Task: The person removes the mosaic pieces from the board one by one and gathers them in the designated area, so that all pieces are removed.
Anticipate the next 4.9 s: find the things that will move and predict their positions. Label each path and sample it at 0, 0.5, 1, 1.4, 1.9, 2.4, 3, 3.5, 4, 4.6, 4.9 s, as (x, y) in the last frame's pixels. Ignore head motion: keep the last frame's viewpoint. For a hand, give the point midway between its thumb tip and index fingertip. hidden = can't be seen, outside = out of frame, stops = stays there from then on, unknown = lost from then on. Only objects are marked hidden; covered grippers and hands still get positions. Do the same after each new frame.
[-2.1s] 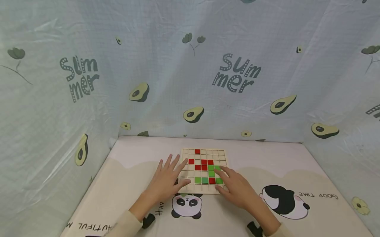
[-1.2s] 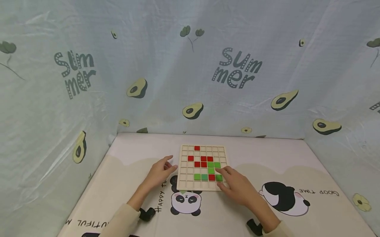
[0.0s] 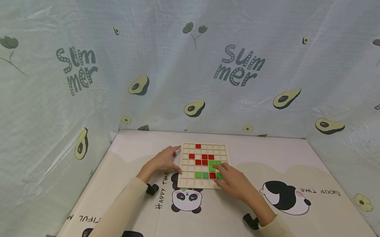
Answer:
right hand: (210, 174) (209, 172) (207, 171) (207, 167) (205, 162) (200, 148) (198, 142) (195, 145) stops

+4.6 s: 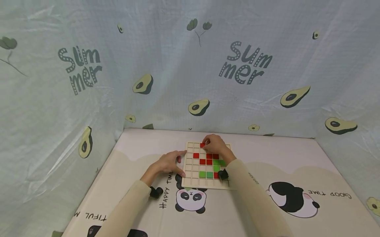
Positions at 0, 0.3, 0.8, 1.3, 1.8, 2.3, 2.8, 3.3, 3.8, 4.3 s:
red square mosaic tile: (202, 145) (202, 145) (202, 145) (203, 142) (211, 140) (233, 140) (249, 148) (249, 152) stops
right hand: (200, 145) (200, 145) (201, 145) (202, 141) (210, 138) (231, 139) (248, 146) (248, 150) stops

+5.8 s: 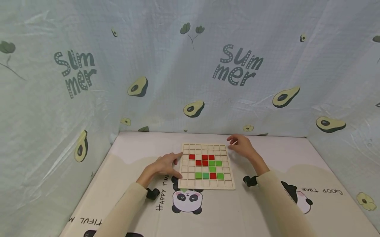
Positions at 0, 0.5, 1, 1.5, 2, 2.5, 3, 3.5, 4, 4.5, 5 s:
red square mosaic tile: (211, 157) (211, 157) (211, 157) (211, 158) (211, 157) (212, 156) (212, 156) (218, 152) (232, 149) (248, 148) (253, 151)
right hand: (226, 144) (215, 148) (208, 156) (208, 157) (209, 157) (210, 155) (210, 153) (216, 150) (230, 148) (246, 147) (252, 149)

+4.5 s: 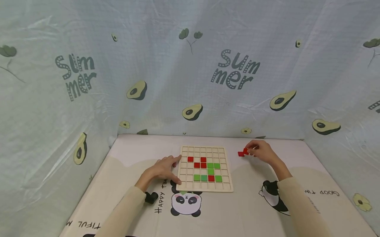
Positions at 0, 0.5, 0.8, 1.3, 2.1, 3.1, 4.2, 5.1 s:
right hand: (244, 150) (249, 152) (248, 152) (247, 154) (248, 154) (247, 152) (211, 154) (201, 159)

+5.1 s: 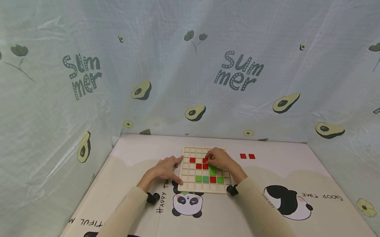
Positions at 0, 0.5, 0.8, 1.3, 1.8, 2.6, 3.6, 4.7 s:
red square mosaic tile: (205, 161) (205, 161) (205, 161) (205, 161) (205, 160) (205, 161) (205, 161) (234, 153)
right hand: (203, 161) (203, 161) (204, 161) (203, 160) (203, 160) (203, 160) (203, 159) (233, 152)

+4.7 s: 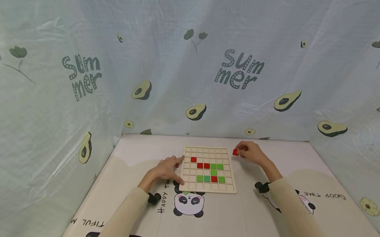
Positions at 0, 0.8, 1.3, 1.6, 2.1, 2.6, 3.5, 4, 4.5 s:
red square mosaic tile: (236, 152) (262, 156) stops
right hand: (234, 151) (261, 154) (261, 154) (260, 155) (261, 155) (260, 155) (256, 150) (226, 149) (201, 152)

